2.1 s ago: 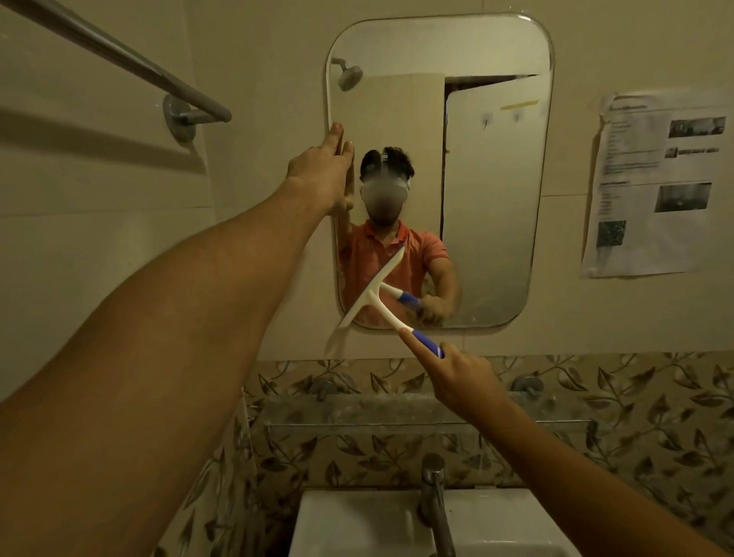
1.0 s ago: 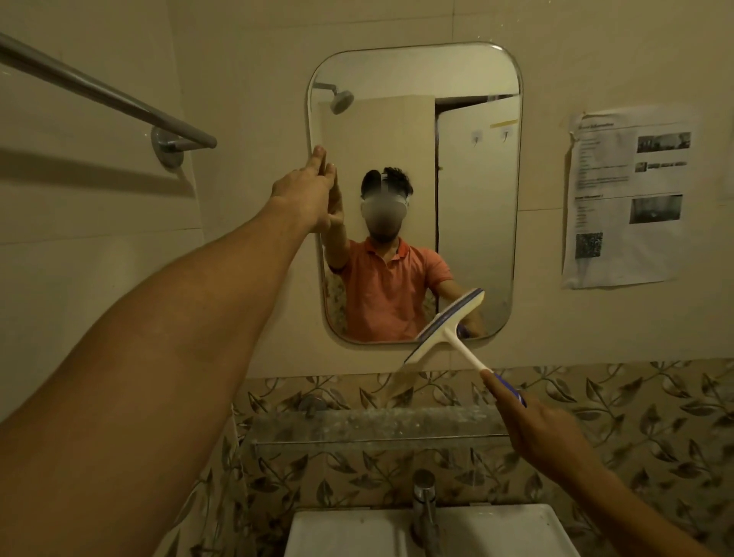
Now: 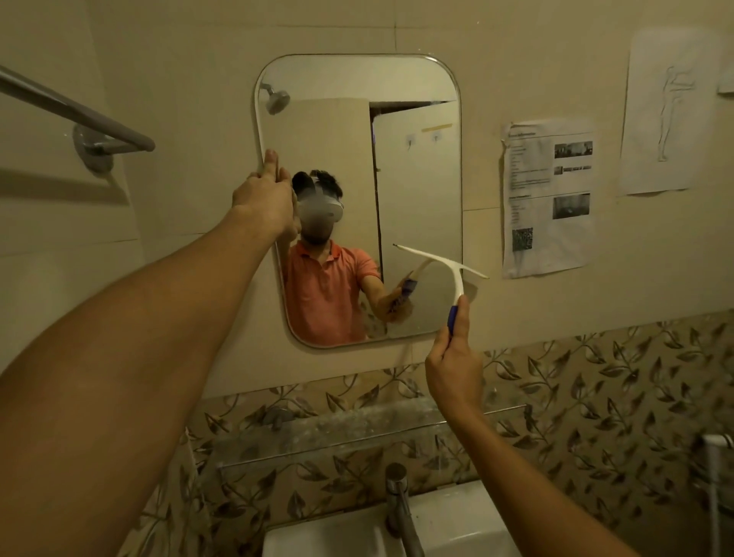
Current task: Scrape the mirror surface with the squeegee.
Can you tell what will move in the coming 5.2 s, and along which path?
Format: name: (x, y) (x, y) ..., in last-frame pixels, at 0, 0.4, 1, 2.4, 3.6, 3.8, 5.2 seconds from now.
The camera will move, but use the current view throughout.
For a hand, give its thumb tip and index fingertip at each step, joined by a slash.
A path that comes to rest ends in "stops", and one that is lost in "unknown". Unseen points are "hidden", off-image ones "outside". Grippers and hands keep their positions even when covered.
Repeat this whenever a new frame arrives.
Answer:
white squeegee with blue grip: (458, 283) (437, 326) (416, 359) (425, 358) (454, 225) (460, 113) (448, 62)
right hand: (443, 331)/(471, 296) (420, 378)/(445, 343) (404, 411)/(427, 375) (424, 416)/(441, 373) (453, 291)/(469, 243) (459, 165)/(477, 116) (446, 86)/(462, 48)

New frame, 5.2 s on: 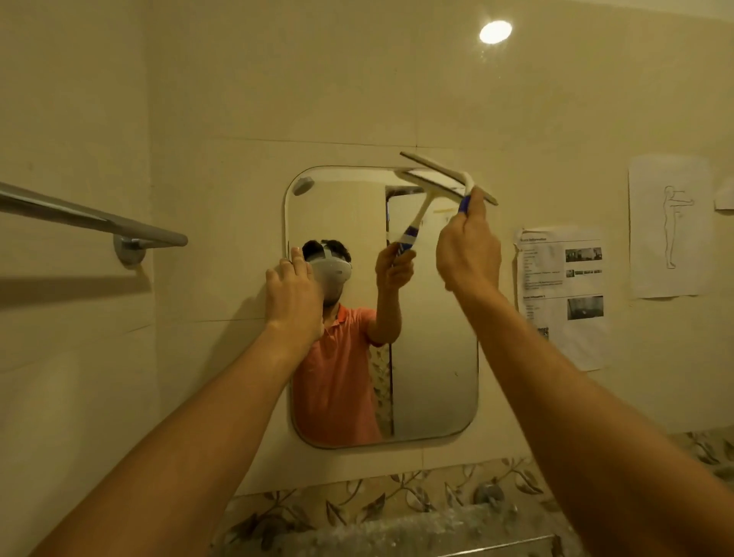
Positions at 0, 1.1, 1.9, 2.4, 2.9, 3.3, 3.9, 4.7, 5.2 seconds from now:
white squeegee with blue grip: (468, 189) (456, 178) (441, 225) (461, 209) (436, 226) (435, 256) (448, 209) (411, 182) (382, 212)
left hand: (317, 316)/(302, 262) (316, 315)/(302, 259) (316, 313)/(303, 261) (317, 319)/(302, 257) (316, 317)/(302, 259) (315, 318)/(303, 261) (315, 315)/(303, 261) (319, 325)/(296, 270) (321, 325)/(292, 279)
right hand: (466, 210)/(481, 179) (450, 202)/(468, 166) (421, 264)/(453, 228) (452, 234)/(474, 202) (415, 261)/(446, 225) (424, 288)/(446, 254) (426, 241)/(458, 201) (407, 221)/(424, 173) (369, 279)/(393, 218)

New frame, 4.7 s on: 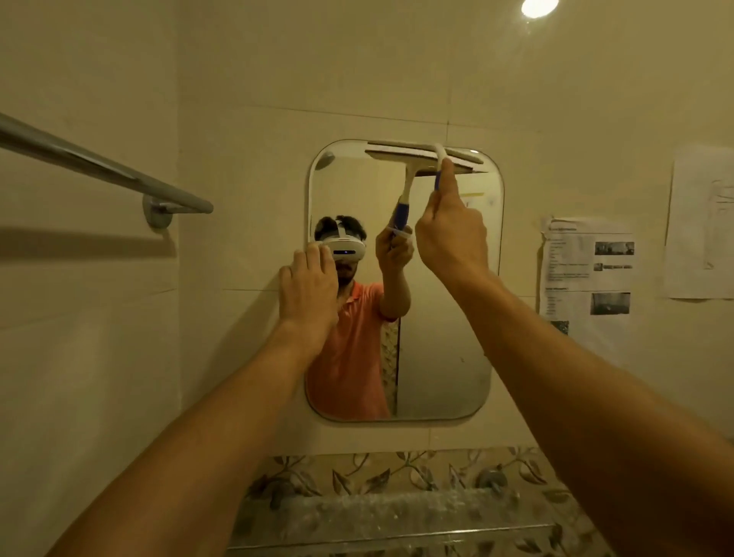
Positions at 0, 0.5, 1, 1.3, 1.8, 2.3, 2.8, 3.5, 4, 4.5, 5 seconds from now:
white squeegee with blue grip: (443, 158) (409, 189) (410, 226) (365, 155) (384, 223) (383, 192) (370, 200) (383, 202) (378, 187) (409, 273) (364, 147)
left hand: (337, 300)/(317, 244) (338, 301)/(313, 252) (340, 300)/(311, 265) (338, 302)/(309, 269) (338, 300)/(311, 269) (336, 306)/(311, 278) (336, 305)/(310, 281) (335, 312)/(311, 293) (335, 314)/(310, 299) stops
right hand: (435, 199)/(457, 149) (391, 257)/(420, 196) (413, 278)/(425, 232) (384, 199)/(382, 149) (406, 291)/(407, 250) (395, 244)/(405, 192) (379, 265)/(388, 207) (395, 244)/(401, 201) (384, 241)/(387, 186) (425, 325)/(427, 270) (373, 188)/(372, 139)

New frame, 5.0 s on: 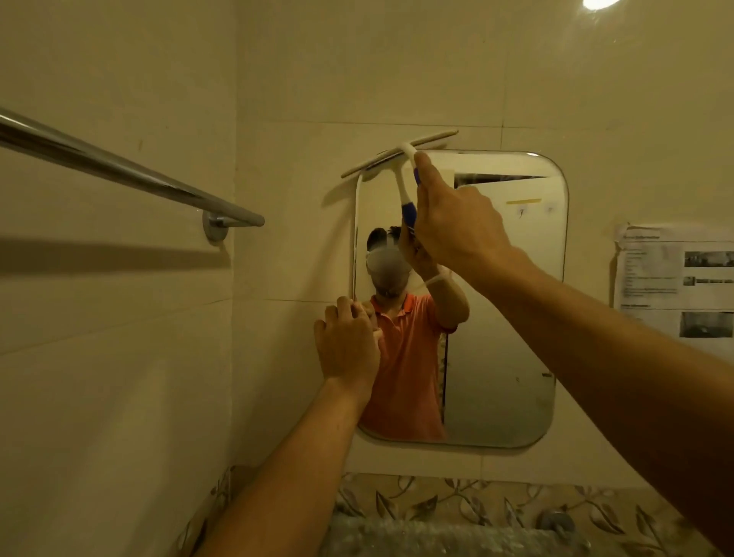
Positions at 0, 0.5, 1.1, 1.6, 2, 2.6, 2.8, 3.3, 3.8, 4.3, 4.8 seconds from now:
white squeegee with blue grip: (413, 156) (427, 249) (439, 216) (414, 200) (455, 298) (441, 153) (441, 176) (442, 312) (502, 161) (464, 270) (526, 190)
left hand: (381, 329)/(357, 312) (378, 329)/(356, 315) (376, 340)/(356, 321) (377, 341)/(355, 323) (377, 339)/(355, 324) (377, 339)/(355, 325) (376, 339)/(357, 329) (375, 335)/(358, 329) (369, 340)/(359, 334) (376, 336)/(355, 324) (375, 337)/(356, 324)
right hand: (422, 198)/(421, 147) (437, 309)/(442, 248) (449, 260)/(457, 209) (423, 263)/(428, 200) (477, 369)/(481, 311) (445, 200)/(456, 145) (447, 232)/(458, 174) (443, 380)/(463, 324) (498, 198)/(514, 147) (453, 328)/(479, 273) (524, 216)/(540, 177)

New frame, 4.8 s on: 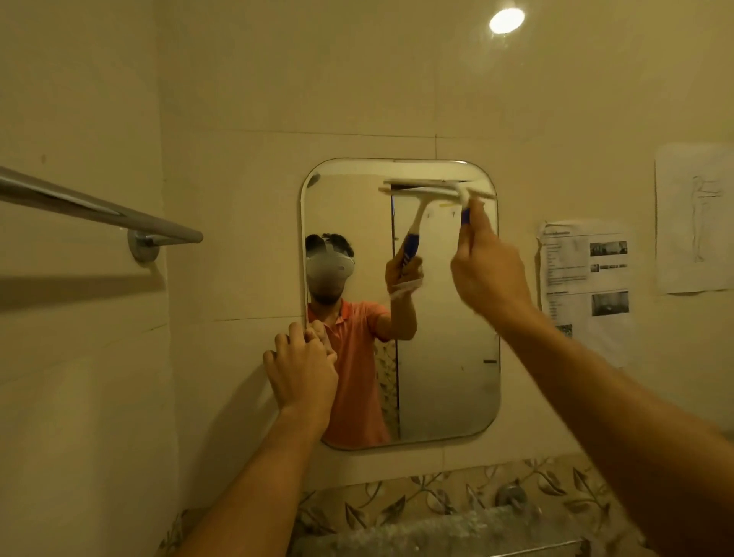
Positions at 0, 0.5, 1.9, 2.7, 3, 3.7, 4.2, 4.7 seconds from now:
white squeegee with blue grip: (464, 196) (455, 236) (476, 282) (511, 186) (501, 208) (487, 277) (472, 205) (434, 342)
right hand: (464, 221)/(475, 184) (447, 285)/(469, 236) (461, 318)/(486, 281) (501, 208)/(520, 178) (489, 240)/(515, 203) (476, 306)/(496, 273) (456, 235)/(483, 196) (415, 386)/(442, 345)

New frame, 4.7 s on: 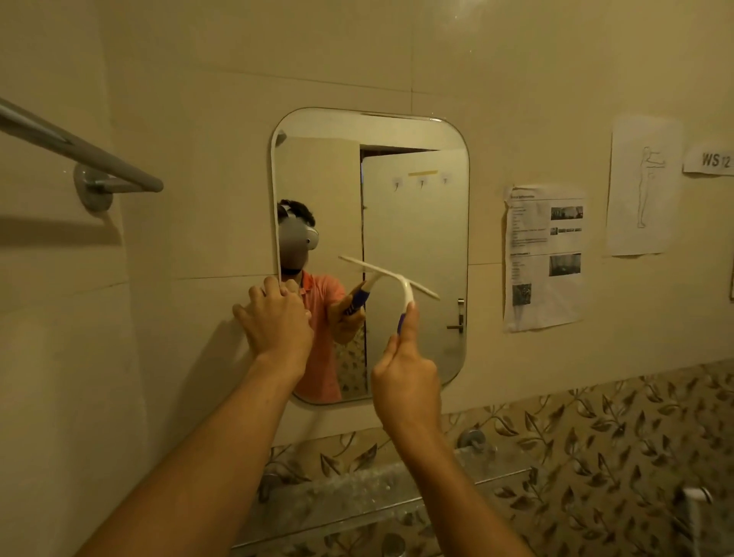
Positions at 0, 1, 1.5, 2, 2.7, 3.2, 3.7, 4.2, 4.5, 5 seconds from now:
white squeegee with blue grip: (408, 295) (397, 217) (389, 266) (339, 121) (372, 317) (336, 130) (353, 279) (372, 364) (379, 278) (357, 227)
left hand: (308, 308)/(285, 292) (306, 306)/(285, 288) (307, 311)/(282, 293) (306, 316)/(281, 304) (300, 339)/(278, 317) (298, 339)/(282, 327) (284, 340)/(279, 322) (272, 311)/(281, 267) (260, 278)/(264, 218) (251, 268)/(244, 210)
right hand: (390, 337)/(416, 297) (381, 272)/(409, 223) (385, 326)/(406, 275) (343, 199)/(356, 127) (382, 392)/(395, 336) (343, 195)/(357, 133) (368, 353)/(373, 298) (392, 459)/(388, 392) (391, 345)/(402, 296) (363, 286)/(373, 231)

